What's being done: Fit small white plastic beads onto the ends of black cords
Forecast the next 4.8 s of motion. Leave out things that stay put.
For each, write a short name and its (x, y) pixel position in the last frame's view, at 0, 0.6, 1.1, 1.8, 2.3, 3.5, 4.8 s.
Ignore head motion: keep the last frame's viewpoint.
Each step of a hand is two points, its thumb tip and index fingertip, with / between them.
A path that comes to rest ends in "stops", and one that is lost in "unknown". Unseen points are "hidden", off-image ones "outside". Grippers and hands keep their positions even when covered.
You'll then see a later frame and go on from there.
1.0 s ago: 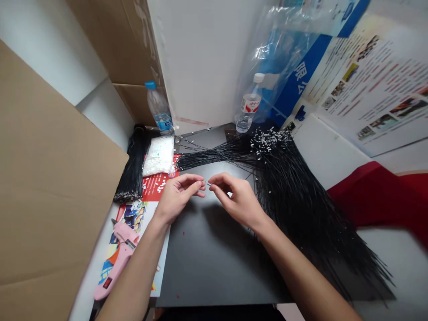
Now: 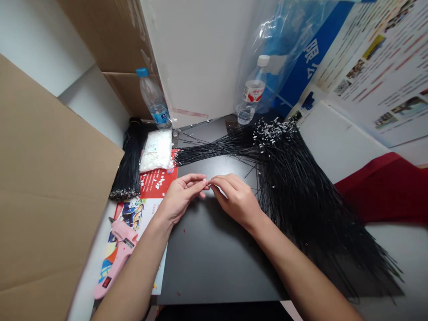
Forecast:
right hand: (214, 186)/(207, 187) (213, 186)/(211, 189) (213, 187)/(210, 190) (215, 186)/(213, 190) (213, 186)/(211, 189) (215, 189)/(214, 193) (215, 187)/(214, 192)

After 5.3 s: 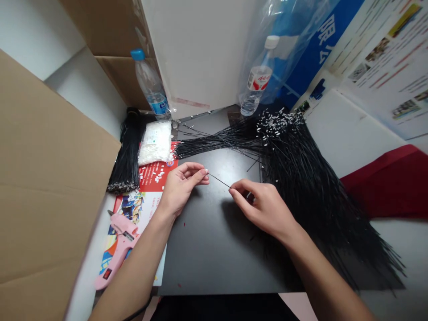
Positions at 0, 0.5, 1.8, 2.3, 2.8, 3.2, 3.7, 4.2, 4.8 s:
thin black cord: hidden hidden (179, 143) (226, 71) (217, 153) (214, 174) (213, 178) stops
left hand: (211, 171)/(203, 169) (165, 169)/(167, 169) (156, 175)/(163, 174) (183, 167)/(178, 165) (196, 173)/(187, 169) (209, 180)/(203, 175) stops

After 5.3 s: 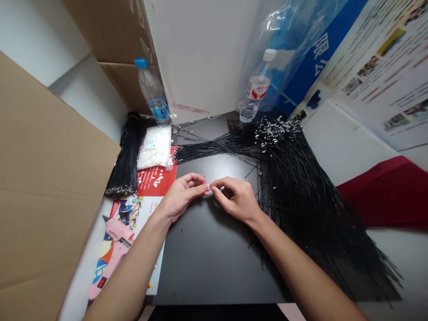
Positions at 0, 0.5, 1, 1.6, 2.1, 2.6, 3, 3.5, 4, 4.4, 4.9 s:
thin black cord: (211, 186) (212, 187) (211, 189) (212, 191) (213, 191) (271, 205) (271, 207) (270, 207) (271, 209) (271, 208) (208, 185)
right hand: (213, 189)/(210, 190) (213, 189)/(210, 194) (211, 191)/(210, 198) (209, 194)/(214, 201) (210, 193)/(214, 203) (210, 190)/(212, 199) (209, 187)/(211, 196) (210, 189)/(212, 193) (210, 188)/(212, 193) (211, 189)/(213, 194) (210, 190)/(211, 191)

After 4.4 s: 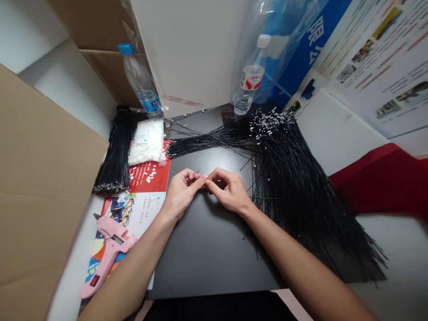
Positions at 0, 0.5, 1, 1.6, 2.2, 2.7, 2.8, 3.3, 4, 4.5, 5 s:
thin black cord: (265, 198) (202, 178) (205, 176) (222, 185) hidden hidden hidden hidden hidden hidden hidden
small white plastic bead: (205, 177) (200, 175) (196, 171) (185, 166) hidden hidden hidden hidden hidden hidden hidden
thin black cord: hidden hidden hidden hidden hidden hidden hidden (171, 150) hidden (199, 170) (197, 177)
small white plastic bead: hidden hidden hidden hidden hidden hidden hidden hidden (173, 163) (190, 173) (195, 176)
left hand: (211, 176)/(191, 181) (205, 174)/(192, 176) (200, 169)/(188, 172) (189, 164)/(176, 166) (151, 170)/(156, 166) unknown
right hand: (205, 182)/(208, 187) (204, 183)/(205, 184) (214, 183)/(214, 183) (258, 205)/(266, 217) (304, 161)/(306, 162) (221, 156)/(221, 153) (196, 159)/(195, 158) (173, 156)/(176, 157) unknown

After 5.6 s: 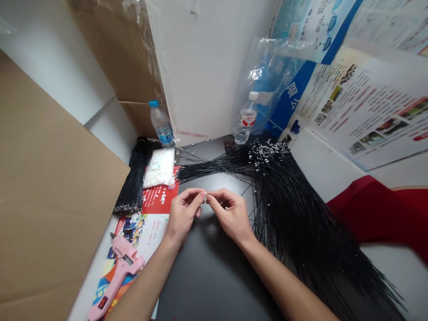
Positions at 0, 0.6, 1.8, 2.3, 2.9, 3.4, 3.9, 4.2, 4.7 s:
thin black cord: (207, 195) (207, 196) (208, 200) (207, 199) (209, 199) (209, 202) stops
small white plastic bead: (205, 193) (203, 194) (205, 198) (206, 197) (207, 199) (207, 201) (207, 202) stops
left hand: (206, 192)/(205, 192) (207, 194)/(203, 192) (207, 197)/(205, 194) (209, 196)/(205, 196) (209, 198)/(207, 197) (209, 201)/(207, 199) (209, 201)/(207, 200) (211, 203)/(209, 202) (214, 204)/(211, 203)
right hand: (207, 196)/(205, 200) (208, 195)/(205, 201) (209, 200)/(205, 204) (210, 199)/(207, 203) (211, 201)/(208, 203) (211, 203)/(209, 207) (211, 204)/(208, 207) (212, 206)/(210, 210) (212, 207)/(212, 211)

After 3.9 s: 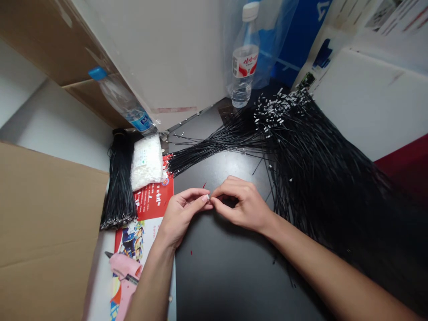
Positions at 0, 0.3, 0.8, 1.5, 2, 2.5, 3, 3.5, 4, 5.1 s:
thin black cord: (211, 197) (212, 198) (214, 198) (211, 196) (211, 195) (210, 194) (207, 193) (270, 162) hidden hidden
small white plastic bead: (208, 197) (210, 198) (212, 199) (210, 194) (209, 195) (209, 194) (202, 192) (235, 152) hidden hidden
left hand: (210, 197)/(209, 193) (214, 198)/(212, 196) (217, 199)/(214, 197) (216, 195)/(210, 192) (215, 195)/(210, 192) (215, 195)/(210, 193) (206, 193)/(200, 190) (178, 195)/(181, 189) (148, 205)/(157, 206) (184, 205)/(185, 202)
right hand: (215, 199)/(211, 203) (216, 201)/(215, 206) (216, 202)/(217, 207) (213, 198)/(212, 199) (214, 196)/(213, 199) (214, 197)/(212, 200) (213, 197)/(212, 194) (293, 164)/(294, 177) (214, 154)/(216, 152) unknown

